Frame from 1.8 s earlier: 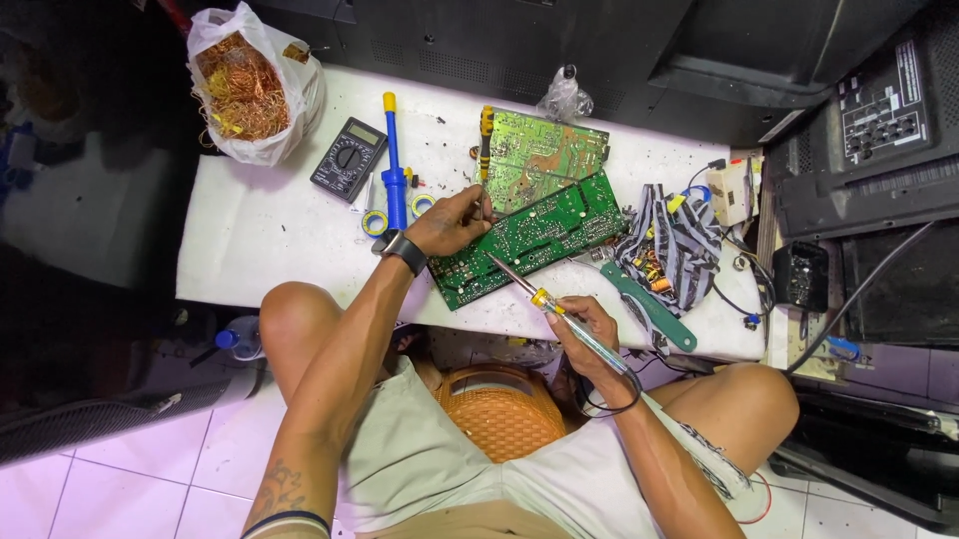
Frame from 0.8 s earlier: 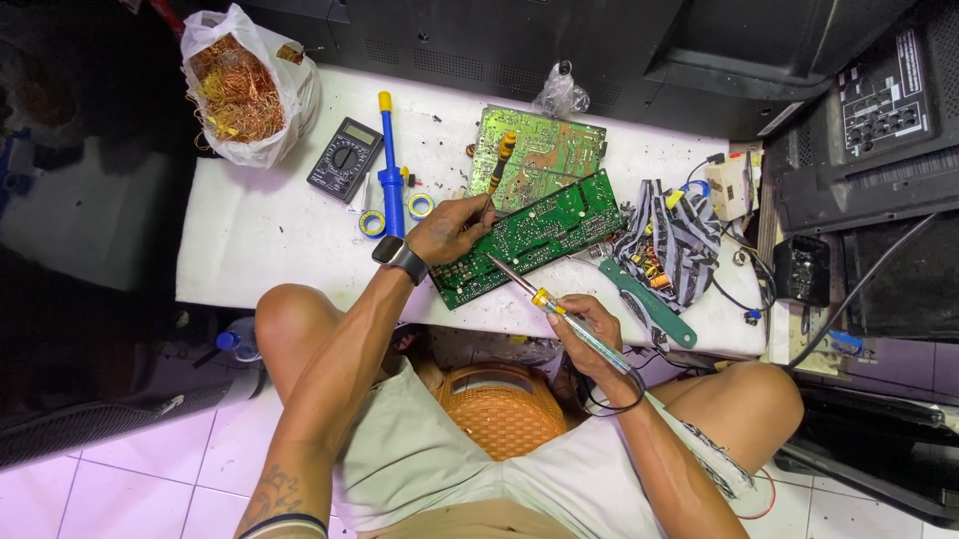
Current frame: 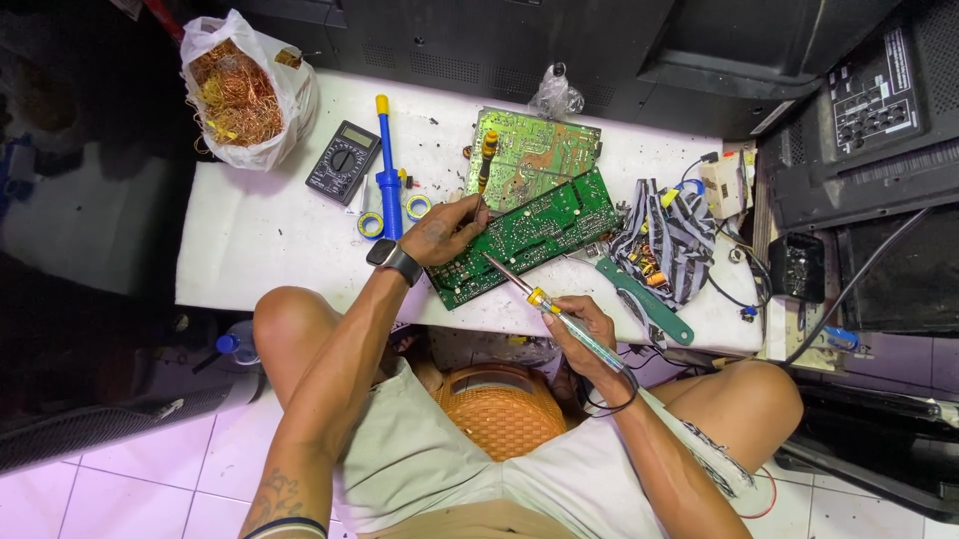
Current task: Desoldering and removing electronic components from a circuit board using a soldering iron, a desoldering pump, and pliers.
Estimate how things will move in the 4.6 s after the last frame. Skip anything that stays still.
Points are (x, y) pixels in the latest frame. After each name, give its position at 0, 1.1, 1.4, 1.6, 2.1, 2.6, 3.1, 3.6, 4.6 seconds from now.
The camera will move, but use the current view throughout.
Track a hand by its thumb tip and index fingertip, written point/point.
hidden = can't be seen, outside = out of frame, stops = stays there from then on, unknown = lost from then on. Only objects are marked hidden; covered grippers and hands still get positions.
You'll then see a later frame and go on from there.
right hand: (546, 316)/(555, 306) (559, 312)/(568, 301) (562, 304)/(569, 296) (564, 301)/(573, 291) (563, 304)/(572, 294) (560, 308)/(568, 297) (565, 309)/(571, 298) (558, 314)/(566, 302) (554, 316)/(562, 306)

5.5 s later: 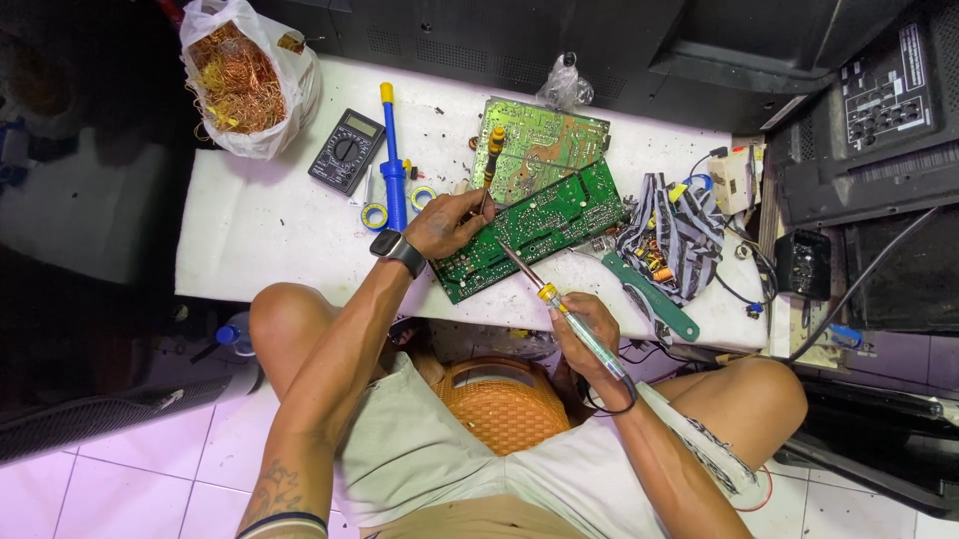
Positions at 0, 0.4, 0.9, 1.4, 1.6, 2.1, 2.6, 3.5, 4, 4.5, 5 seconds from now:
soldering iron with yellow collar: (557, 304) (558, 300) (559, 298) (560, 298) (560, 298) (560, 297) (559, 296) (564, 307) (563, 306) (568, 314) (580, 314)
yellow and black screwdriver: (490, 168) (490, 166) (491, 168) (491, 169) (491, 173) (491, 173) (493, 178) (476, 157) (477, 150) (511, 169) (503, 175)
left hand: (484, 220)/(488, 219) (483, 222)/(489, 219) (482, 222)/(489, 219) (483, 221)/(489, 218) (485, 220)/(487, 221) (486, 221)/(488, 220) (485, 223)/(487, 223) (488, 222)/(495, 218) (488, 208)/(498, 201) (492, 235)/(507, 223) (487, 252)/(519, 226)
right hand: (554, 310)/(563, 305) (555, 305)/(564, 300) (557, 304)/(567, 298) (560, 303)/(570, 297) (560, 304)/(569, 297) (559, 302)/(569, 298) (562, 301)/(571, 297) (563, 317)/(571, 310) (561, 316)/(570, 311) (567, 322)/(577, 317) (578, 322)/(588, 315)

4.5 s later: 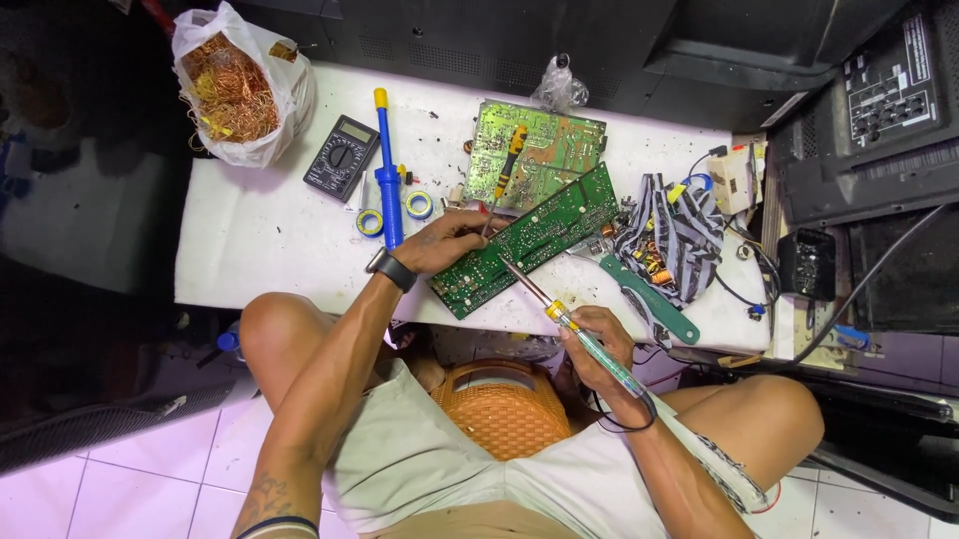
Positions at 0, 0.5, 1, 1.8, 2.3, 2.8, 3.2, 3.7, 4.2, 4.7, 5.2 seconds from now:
soldering iron with yellow collar: (565, 319) (577, 320) (587, 315) (591, 296) (578, 284) (627, 270) (675, 279) (602, 281) (580, 267) (573, 242) (555, 222)
long dark green circuit board: (529, 240) (529, 244) (525, 238) (525, 238) (525, 238) (542, 225) (582, 169) (554, 131) stops
yellow and black screwdriver: (506, 172) (499, 179) (471, 163) (489, 190) stops
red and black pliers: hidden (483, 217) (483, 217) (483, 217) (483, 217) (483, 217) (483, 217) (483, 217) (502, 223) (473, 232) (459, 237)
left hand: (486, 241)/(502, 228) (481, 258)/(513, 232) (463, 222)/(470, 207) (418, 183)/(410, 167) (470, 214)/(474, 206) (518, 295)/(481, 231) (507, 234)/(506, 153) (501, 161)/(503, 102) (496, 261)/(514, 223) (459, 260)/(467, 253) (498, 320)/(522, 281)
right hand: (564, 327)/(573, 322) (574, 327)/(584, 321) (587, 322)/(596, 316) (585, 303)/(599, 296) (569, 292)/(586, 283) (617, 280)/(637, 273) (666, 289)/(687, 284) (582, 300)/(589, 284) (569, 287)/(572, 270) (567, 275)/(561, 246) (571, 253)/(544, 226)

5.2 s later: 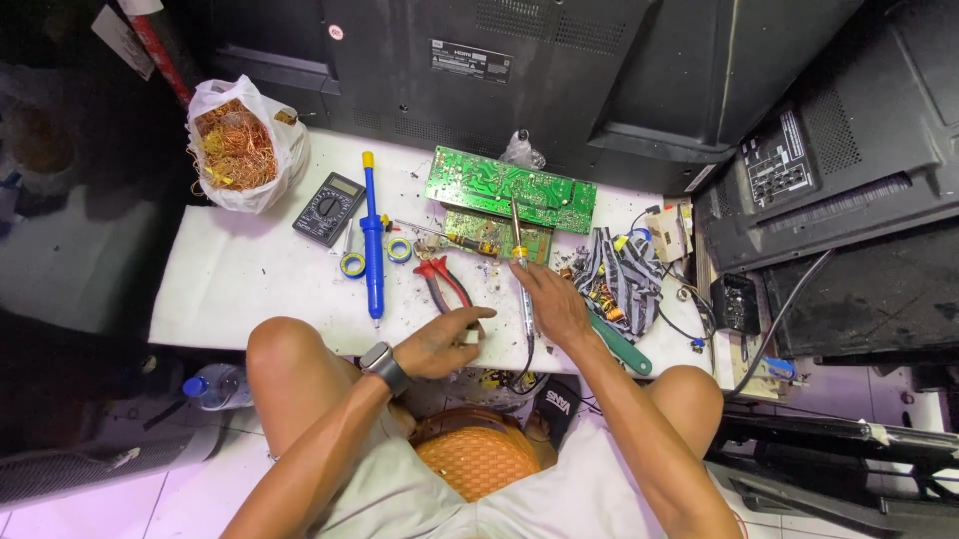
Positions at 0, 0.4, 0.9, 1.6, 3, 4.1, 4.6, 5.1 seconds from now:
small white transformer component: (470, 335) (482, 312) (498, 315) (508, 307) (486, 311) (495, 312) (508, 309) (508, 309)
left hand: (473, 345)/(494, 311) (494, 311)/(496, 298) (486, 298)/(510, 294) (497, 310)/(506, 295) (480, 295)/(499, 292) (489, 302)/(495, 299) (496, 310)/(502, 299) (495, 309)/(501, 297)
right hand: (536, 292)/(512, 267) (532, 301)/(522, 271) (493, 331)/(507, 304) (510, 323)/(516, 295) (511, 326)/(513, 310) (495, 340)/(510, 308) (509, 324)/(522, 297) (513, 324)/(523, 298)

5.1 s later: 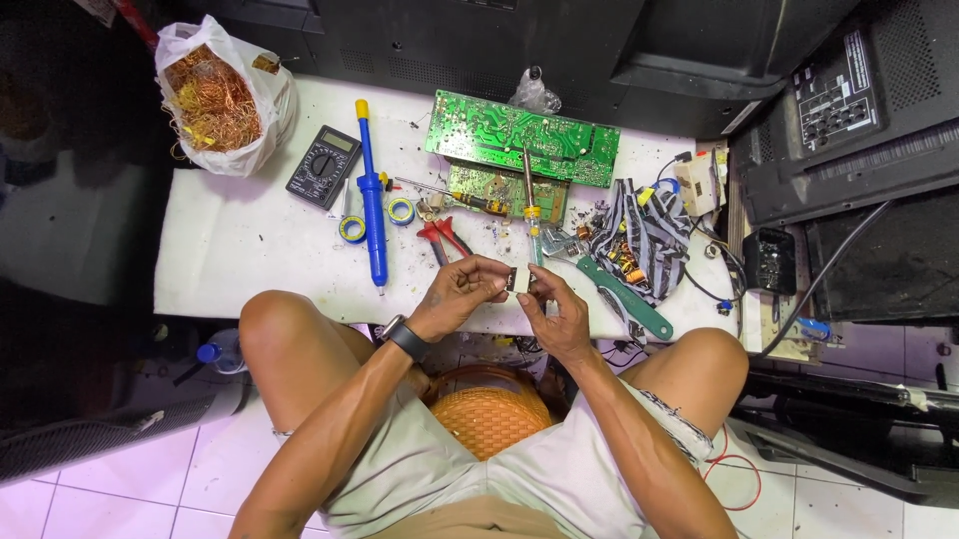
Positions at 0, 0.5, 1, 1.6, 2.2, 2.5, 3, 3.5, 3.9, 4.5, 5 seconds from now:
red and black pliers: (441, 235) (441, 235) (441, 235) (441, 235) (441, 235) (421, 251) (418, 248) (525, 363) (538, 288) (488, 291) (480, 263)
small white transformer component: (517, 280) (517, 282) (518, 284) (511, 289) (455, 248) (414, 235) (411, 252) (459, 258) (466, 261) (448, 274) (472, 280)
left hand: (503, 281)/(509, 267) (515, 299)/(515, 260) (515, 299)/(516, 266) (516, 302)/(516, 271) (442, 243)/(450, 225) (394, 227)/(415, 216) (395, 256)/(409, 235) (459, 272)/(455, 251) (467, 275)/(462, 252) (452, 278)/(445, 256) (475, 295)/(468, 265)
right hand: (523, 295)/(534, 267) (520, 299)/(530, 268) (529, 289)/(527, 266) (520, 296)/(513, 270) (514, 300)/(515, 274) (437, 289)/(449, 253) (458, 269)/(461, 270) (533, 390)/(528, 359) (539, 332)/(543, 330) (491, 348)/(492, 339) (472, 316)/(483, 291)

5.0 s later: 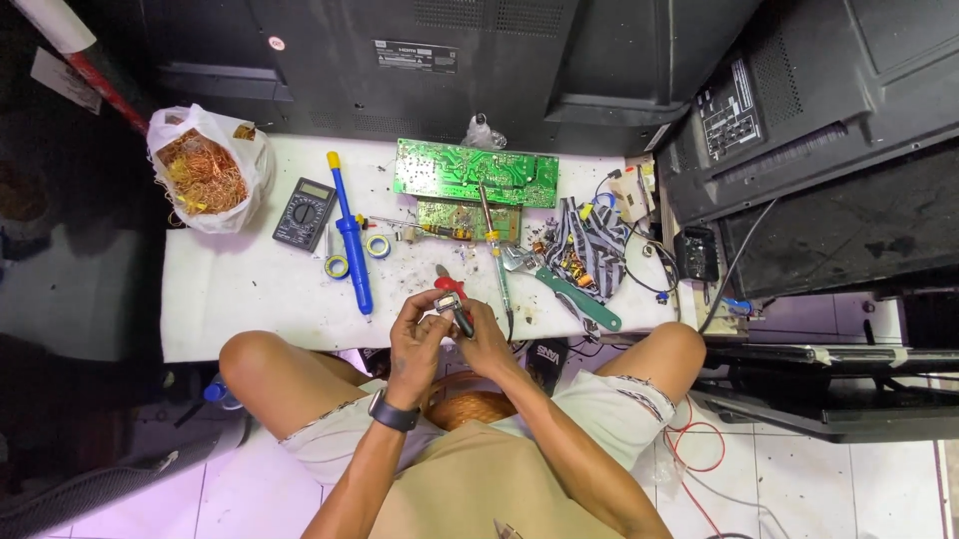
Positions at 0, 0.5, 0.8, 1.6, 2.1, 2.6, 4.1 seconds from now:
red and black pliers: (451, 290) (435, 285) (430, 288) (426, 286) (441, 290) (441, 300) (441, 300)
green-handled adjustable wrench: (565, 289) (565, 289) (565, 289) (565, 289) (565, 289) (563, 288) (506, 359)
small white transformer component: (447, 304) (468, 310) (465, 312) (472, 316) (449, 308) (441, 312) (430, 314)
left hand: (450, 316)/(442, 292) (475, 321)/(464, 298) (471, 325)/(459, 302) (475, 325)/(467, 304) (458, 321)/(447, 295) (441, 319)/(441, 296) (426, 321)/(430, 296)
right hand: (452, 331)/(458, 309) (453, 345)/(453, 325) (448, 348)/(452, 321) (441, 346)/(441, 318) (447, 335)/(448, 301) (539, 291)/(548, 274) (496, 358)/(492, 331)

